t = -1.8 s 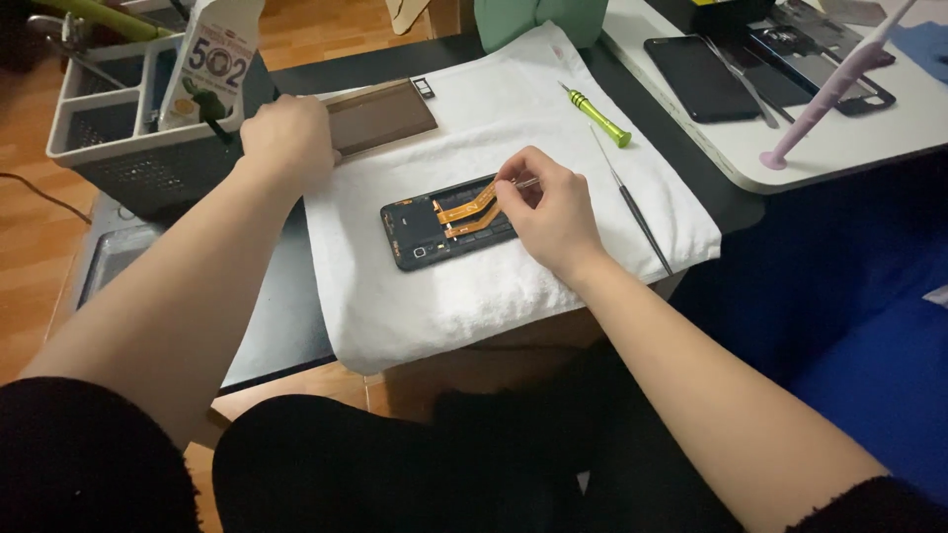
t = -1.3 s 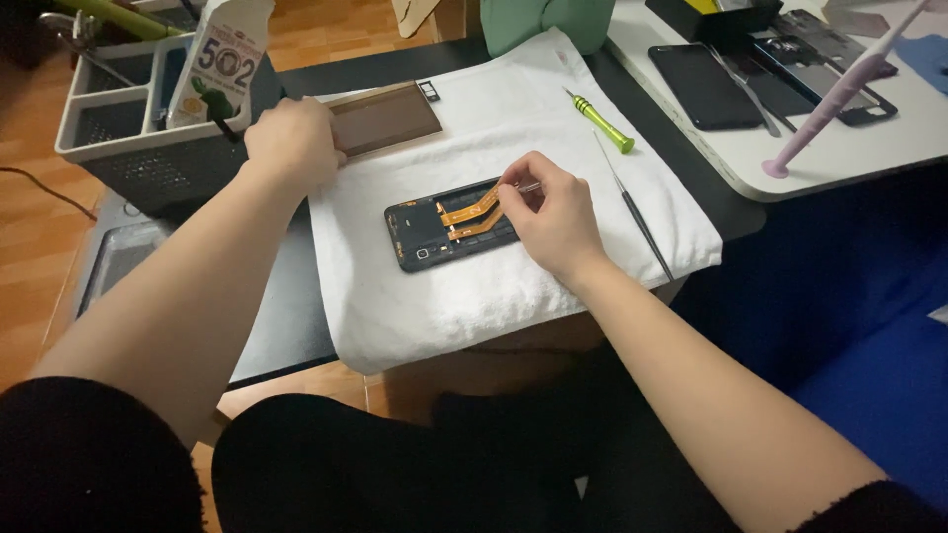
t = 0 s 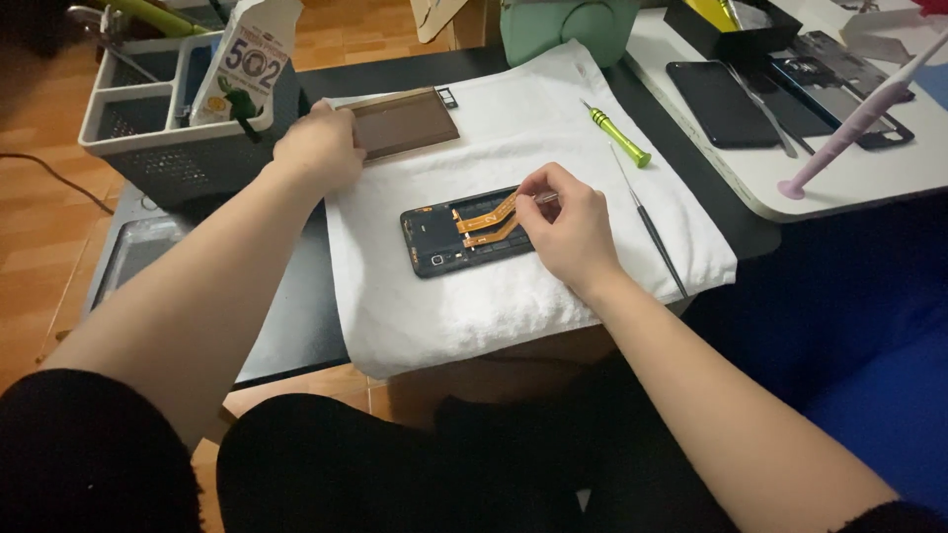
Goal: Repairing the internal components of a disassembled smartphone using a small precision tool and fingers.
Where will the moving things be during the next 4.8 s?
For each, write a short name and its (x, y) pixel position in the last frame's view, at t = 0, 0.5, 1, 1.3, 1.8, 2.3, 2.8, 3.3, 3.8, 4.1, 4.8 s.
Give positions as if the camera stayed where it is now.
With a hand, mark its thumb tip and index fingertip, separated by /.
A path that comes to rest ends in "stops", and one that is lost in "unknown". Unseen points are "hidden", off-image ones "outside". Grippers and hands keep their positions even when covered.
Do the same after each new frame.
small silver precision screwdriver: (544, 197) (544, 193) (537, 192) (522, 180) (483, 216) (471, 231) (470, 226) stops
left hand: (354, 154)/(350, 143) (359, 143)/(360, 132) (351, 130)/(365, 125) (409, 197)/(410, 173) (444, 239)/(444, 217) (436, 247)/(443, 244) (441, 248)/(446, 244) (445, 248)/(448, 236) (443, 248)/(448, 235) (444, 250)/(449, 236) (442, 248)/(432, 220)
right hand: (522, 202)/(517, 200) (522, 196)/(526, 187) (514, 196)/(525, 187) (488, 180)/(496, 182) (474, 207)/(471, 214) (464, 215)/(469, 231) (462, 209)/(467, 223) (464, 215)/(469, 224) (467, 211)/(472, 218) (462, 210)/(473, 221) (457, 209)/(463, 215)

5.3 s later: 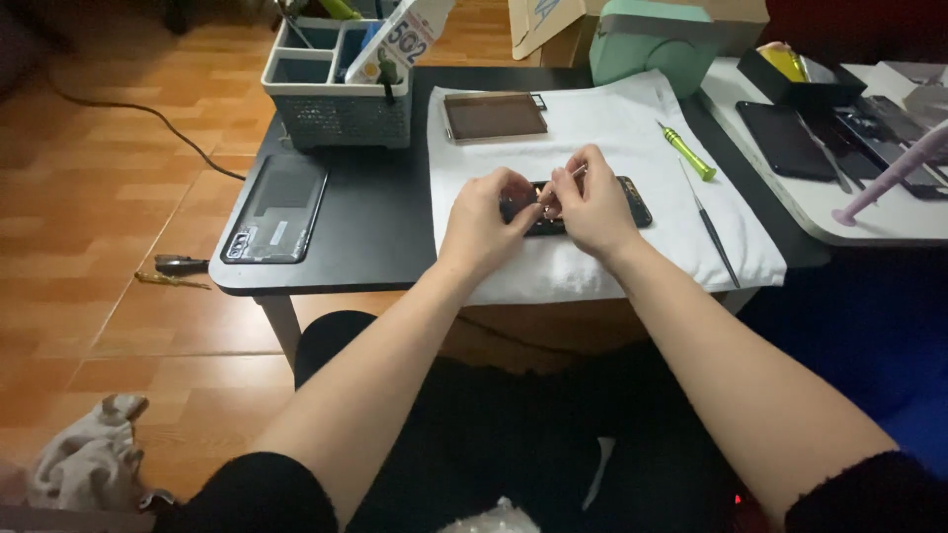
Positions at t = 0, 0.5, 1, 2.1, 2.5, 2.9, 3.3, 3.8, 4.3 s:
small silver precision screwdriver: (564, 179) (578, 175) (564, 177) (566, 208) (564, 208) (565, 207) (567, 208) (584, 205) (583, 208)
opened black smartphone with orange flex cables: (575, 207) (569, 209) (568, 208) (583, 227) stops
left hand: (540, 208)/(530, 188) (526, 242)/(487, 155) (523, 248)/(481, 144) (475, 216)/(481, 181) (474, 216)/(482, 183) (473, 220)/(484, 189) stops
right hand: (557, 169)/(560, 173) (560, 169)/(567, 170) (550, 165)/(555, 170) (554, 200)/(568, 202) (554, 205)/(563, 206) (554, 206)/(566, 205) (553, 204)/(568, 204) (562, 208)/(578, 211) (560, 208)/(575, 213)

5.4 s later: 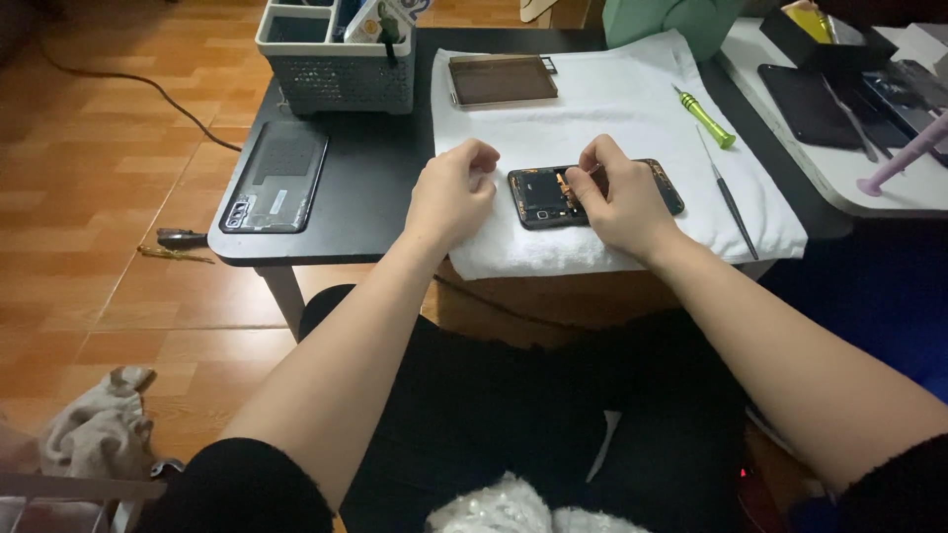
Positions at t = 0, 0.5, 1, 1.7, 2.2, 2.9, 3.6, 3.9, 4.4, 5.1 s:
small silver precision screwdriver: (591, 172) (577, 166) (572, 168) (564, 171) (563, 171) (569, 162) (574, 154) (566, 168) (567, 165) (608, 135)
opened black smartphone with orange flex cables: (594, 194) (594, 194) (591, 194) (592, 193) (593, 192) (593, 193) (594, 195) (595, 193) (594, 192) (580, 180)
left hand: (485, 184)/(496, 157) (519, 183)/(511, 152) (543, 231)/(522, 148) (545, 231)/(522, 148) (543, 230)/(520, 153) (545, 229)/(520, 154) (544, 232)/(520, 156) (543, 230)/(518, 156) (546, 229)/(520, 153) (528, 216)/(518, 125)
right hand: (566, 173)/(582, 177) (562, 174)/(575, 169) (559, 175)/(569, 174) (556, 169)/(584, 185) (562, 173)/(566, 181) (537, 158)/(571, 170) (552, 165)/(574, 169) (554, 169)/(585, 188) (558, 176)/(576, 188) (587, 143)/(603, 168)

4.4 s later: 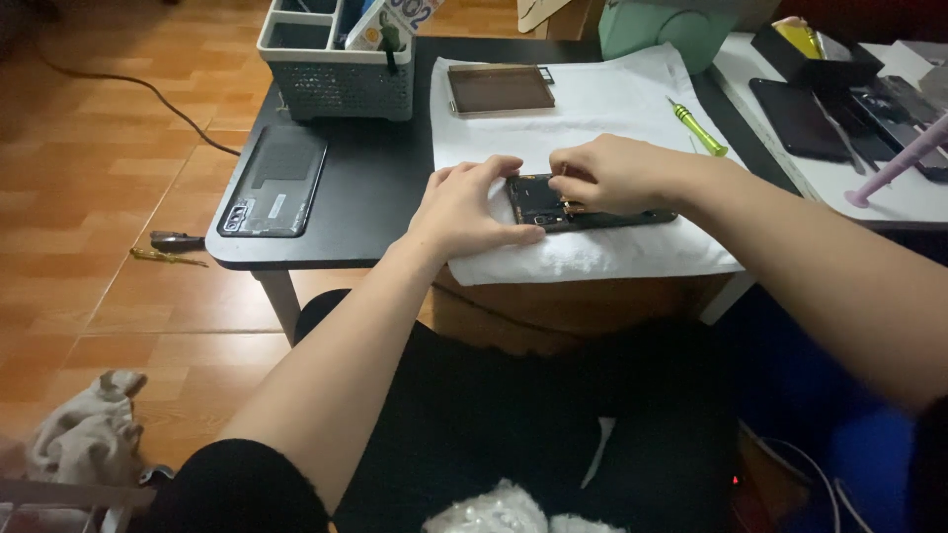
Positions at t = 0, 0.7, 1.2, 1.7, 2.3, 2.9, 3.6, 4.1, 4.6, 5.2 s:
small silver precision screwdriver: (564, 175) (605, 146) (588, 160) (599, 159) (596, 163) (590, 157) (516, 130) (517, 122) (523, 118) (530, 80)
opened black smartphone with orange flex cables: (591, 201) (577, 190) (569, 164) stops
left hand: (544, 237)/(518, 163) (526, 224)/(517, 135) (441, 106)/(449, 97) (440, 95)/(445, 87) (448, 111)/(452, 106) (483, 128)/(480, 136) (488, 112)/(479, 85) (491, 109)/(480, 97) (499, 108)/(488, 112) (506, 88)/(492, 87)
right hand: (555, 185)/(573, 198) (585, 153)/(600, 178) (574, 158)/(577, 181) (581, 154)/(592, 184) (579, 159)/(587, 185) (576, 159)/(579, 168) (523, 135)/(520, 141) (522, 126)/(514, 130) (530, 121)/(524, 127) (523, 75)/(530, 82)

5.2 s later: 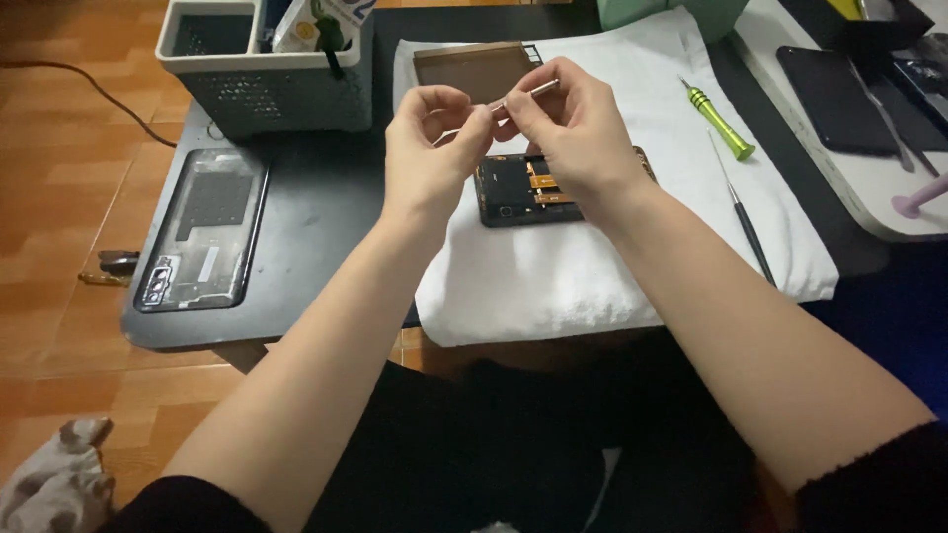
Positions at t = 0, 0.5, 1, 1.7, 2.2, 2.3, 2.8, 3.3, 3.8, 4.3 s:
small silver precision screwdriver: (515, 98) (519, 105) (520, 114) (504, 120) (499, 124) (499, 127) (495, 129) (490, 122) (498, 128) (504, 121)
left hand: (485, 111)/(467, 106) (502, 119)/(471, 118) (462, 129)/(467, 145) (465, 139)/(474, 143) (461, 142)/(474, 152) (461, 142)/(476, 153) (469, 149)/(474, 158) (474, 152)/(472, 158) (471, 153)/(466, 160) (460, 136)/(455, 145)
right hand: (506, 93)/(516, 101) (501, 103)/(516, 111) (510, 99)/(519, 120) (493, 112)/(494, 122) (485, 119)/(490, 129) (484, 120)/(489, 131) (481, 123)/(493, 136) (479, 127)/(488, 134) (482, 123)/(492, 135) (488, 126)/(501, 135)

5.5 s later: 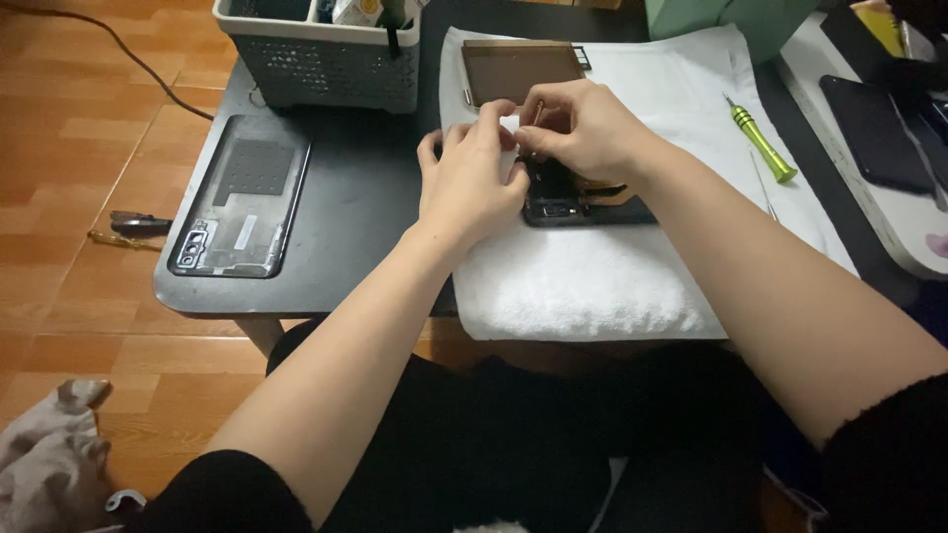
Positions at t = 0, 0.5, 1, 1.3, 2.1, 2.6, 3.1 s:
left hand: (514, 170)/(515, 116) (517, 170)/(516, 117) (517, 171)/(515, 116) (517, 168)/(513, 113) (516, 175)/(507, 112) (515, 171)/(511, 126) (459, 107)/(473, 82)
right hand: (516, 137)/(526, 137) (519, 136)/(529, 142) (513, 132)/(525, 151) (526, 125)/(535, 132) (501, 130)/(527, 141) (516, 152)/(524, 132) (610, 170)/(619, 177)

